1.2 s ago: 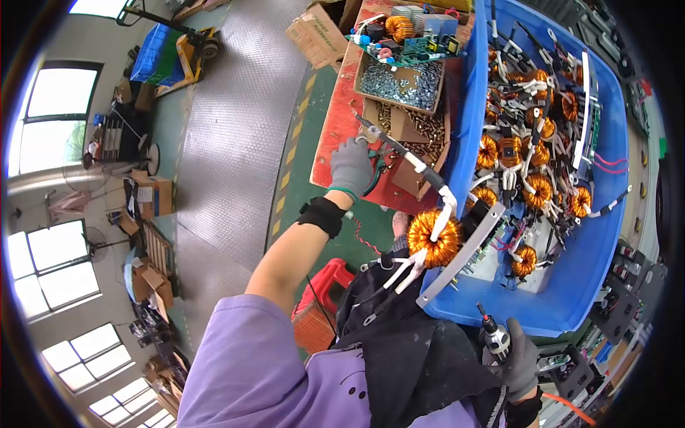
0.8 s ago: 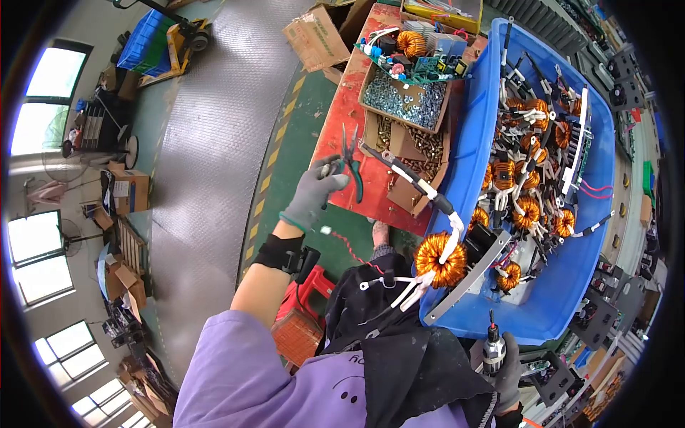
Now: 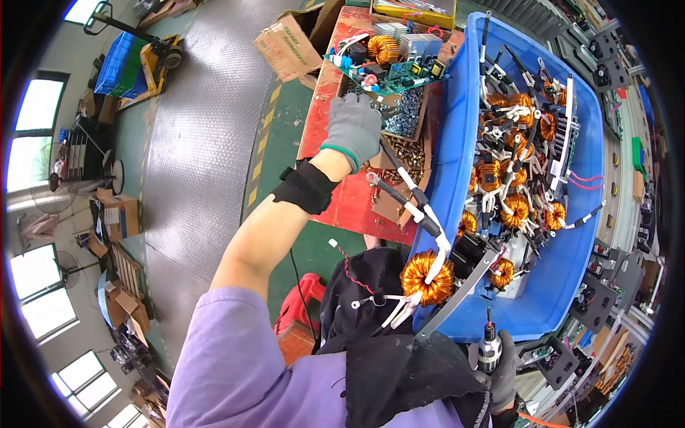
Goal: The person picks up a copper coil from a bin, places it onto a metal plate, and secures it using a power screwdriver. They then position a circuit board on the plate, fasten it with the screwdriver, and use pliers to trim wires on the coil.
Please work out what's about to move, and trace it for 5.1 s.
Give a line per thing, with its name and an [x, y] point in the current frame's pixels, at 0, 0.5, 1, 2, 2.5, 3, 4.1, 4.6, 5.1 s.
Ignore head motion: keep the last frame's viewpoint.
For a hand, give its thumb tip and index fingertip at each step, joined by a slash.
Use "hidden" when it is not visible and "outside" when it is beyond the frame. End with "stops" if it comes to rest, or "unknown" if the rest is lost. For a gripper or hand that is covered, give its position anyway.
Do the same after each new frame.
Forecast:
green-handled needle-nose pliers: [370, 106] [375, 109] [274, 168] [409, 330] [407, 326] [414, 317] hidden [398, 331] hidden
power screwdriver with orange hose: [489, 350] [492, 350] [489, 354] [495, 346] [495, 342] [491, 348] [494, 339] [500, 337] [529, 302]
left hand: [368, 136]/[367, 125] [361, 131]/[363, 124] [283, 196]/[269, 192] [383, 354]/[371, 347] [379, 350]/[365, 346] [377, 355]/[383, 337] [378, 359]/[380, 343] [367, 366]/[348, 353] [352, 200]/[347, 182]
right hand: [467, 379]/[507, 334] [472, 380]/[506, 333] [463, 390]/[500, 333] [479, 374]/[503, 327] [490, 363]/[503, 319] [480, 379]/[489, 330] [490, 348]/[505, 314] [493, 352]/[513, 314] [520, 312]/[528, 287]

